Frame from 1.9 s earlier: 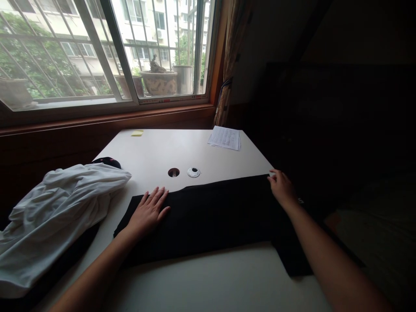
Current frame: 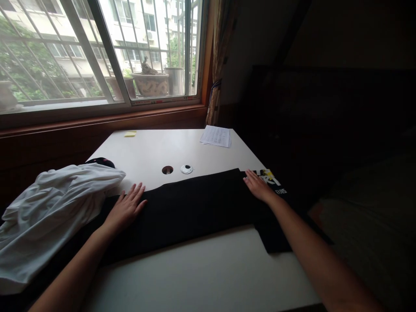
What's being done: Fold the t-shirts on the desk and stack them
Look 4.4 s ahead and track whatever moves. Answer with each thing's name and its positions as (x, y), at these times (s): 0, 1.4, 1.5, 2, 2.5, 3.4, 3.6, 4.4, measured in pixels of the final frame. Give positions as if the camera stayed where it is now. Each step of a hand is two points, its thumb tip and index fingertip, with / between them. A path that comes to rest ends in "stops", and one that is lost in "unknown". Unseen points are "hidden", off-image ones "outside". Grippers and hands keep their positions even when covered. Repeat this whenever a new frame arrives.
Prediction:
plain black t-shirt: (185, 210) (182, 213) (182, 213) (193, 229) (200, 249) (192, 218) stops
left hand: (145, 201)/(146, 187) (86, 263)/(102, 246) (86, 263)/(102, 246) (63, 282)/(75, 267) (69, 229)/(71, 222) (149, 257)/(159, 244) (131, 254)/(137, 252) (94, 257)/(108, 259)
right hand: (245, 179)/(244, 172) (271, 220)/(261, 213) (271, 219)/(261, 213) (300, 219)/(294, 210) (319, 185)/(319, 179) (199, 229)/(198, 218) (176, 262)/(179, 250) (192, 255)/(184, 256)

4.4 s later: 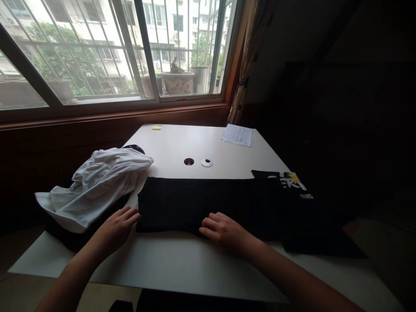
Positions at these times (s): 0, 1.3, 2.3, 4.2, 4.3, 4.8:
plain black t-shirt: (211, 205) (214, 208) (211, 207) (212, 211) (210, 210) (179, 208)
left hand: (131, 220)/(140, 224) (167, 223)/(172, 206) (213, 186)/(212, 174) (157, 182)/(159, 178) (156, 181)/(158, 178) (152, 179)/(156, 177)
right hand: (209, 235)/(202, 234) (282, 221)/(282, 206) (286, 226)/(289, 208) unknown

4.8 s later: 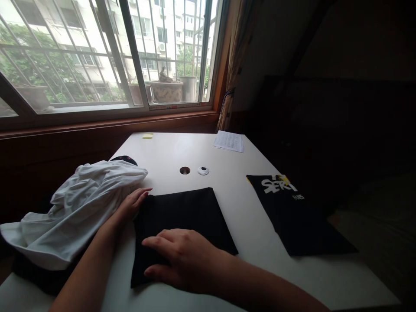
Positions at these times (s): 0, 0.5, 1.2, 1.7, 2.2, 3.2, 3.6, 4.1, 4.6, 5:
plain black t-shirt: (182, 224) (185, 228) (208, 214) (207, 215) (206, 216) (200, 208) (200, 211) (201, 208) (199, 202) (200, 202)
left hand: (149, 193)/(152, 190) (156, 201)/(157, 196) (169, 206)/(168, 204) (167, 204)/(165, 204) (166, 205)/(162, 208) (162, 207)/(160, 209) (159, 211)/(160, 210) (164, 220)/(164, 218) (175, 230)/(172, 228) (174, 234)/(175, 231)
right hand: (149, 276)/(147, 242) (215, 251)/(205, 233) (215, 264)/(206, 256) (219, 259)/(211, 258) (198, 288)/(196, 269) (209, 259)/(201, 256) (208, 270)/(205, 268) (208, 263)/(207, 267) (234, 239)/(229, 240) (218, 242)/(216, 242)

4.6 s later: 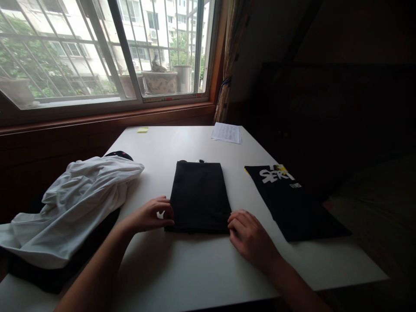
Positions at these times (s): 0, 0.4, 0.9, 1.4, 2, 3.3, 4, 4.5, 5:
plain black t-shirt: (198, 195) (199, 195) (199, 195) (199, 196) (198, 198) (197, 205) (201, 215) (201, 222) (199, 220)
left hand: (175, 223)/(171, 222) (174, 227)/(174, 225) (170, 230)/(177, 226) (169, 228)/(168, 234) (164, 232)/(168, 234) (172, 175)/(171, 168) (194, 188)/(194, 176) unknown
right hand: (233, 229)/(229, 230) (218, 233)/(216, 232) (220, 232)/(215, 231) (223, 233)/(219, 236) (223, 240)/(217, 241) (229, 258)/(218, 249) (236, 248)/(225, 244) (204, 189)/(206, 177) (218, 180)/(219, 172)

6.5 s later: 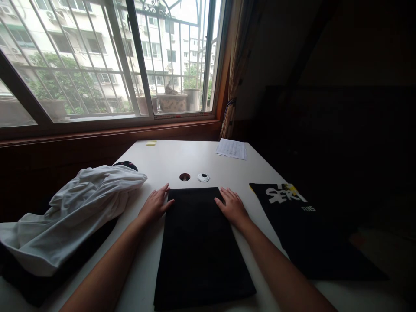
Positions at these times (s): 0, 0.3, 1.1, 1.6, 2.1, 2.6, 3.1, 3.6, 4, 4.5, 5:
plain black t-shirt: (198, 239) (198, 239) (198, 240) (196, 239) (196, 238) (197, 239) (196, 237) (196, 238) (194, 237) (192, 233) (195, 236)
left hand: (173, 200)/(170, 184) (174, 200)/(169, 182) (172, 198)/(166, 181) (170, 194)/(162, 181) (169, 196)/(172, 187) (182, 209)/(182, 195) (166, 198)/(164, 187) (179, 209)/(185, 199) (175, 206)/(180, 196) (172, 204)/(176, 193) (171, 204)/(174, 193)
right hand: (216, 198)/(219, 190) (217, 199)/(219, 190) (217, 200)/(219, 190) (216, 201)/(219, 187) (219, 200)/(216, 189) (208, 207)/(207, 195) (217, 199)/(218, 190) (212, 204)/(213, 193) (201, 216)/(198, 198) outside/(157, 283) outside/(164, 302)

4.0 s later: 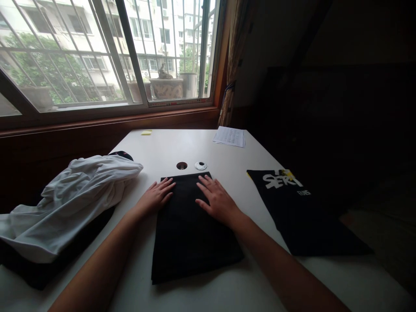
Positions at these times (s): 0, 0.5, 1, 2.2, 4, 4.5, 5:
plain black t-shirt: (191, 222) (189, 218) (191, 221) (219, 217) (224, 236) (274, 227) hidden
left hand: (172, 194)/(177, 184) (168, 191)/(173, 181) (168, 192)/(171, 181) (175, 203)/(183, 196) (185, 196)/(182, 186) (223, 182)/(220, 174) (257, 175)/(244, 168)
right hand: (197, 202)/(195, 185) (173, 302)/(154, 265) outside/(161, 281) (247, 243)/(249, 217) (251, 219)/(242, 209) (298, 214)/(294, 205) unknown

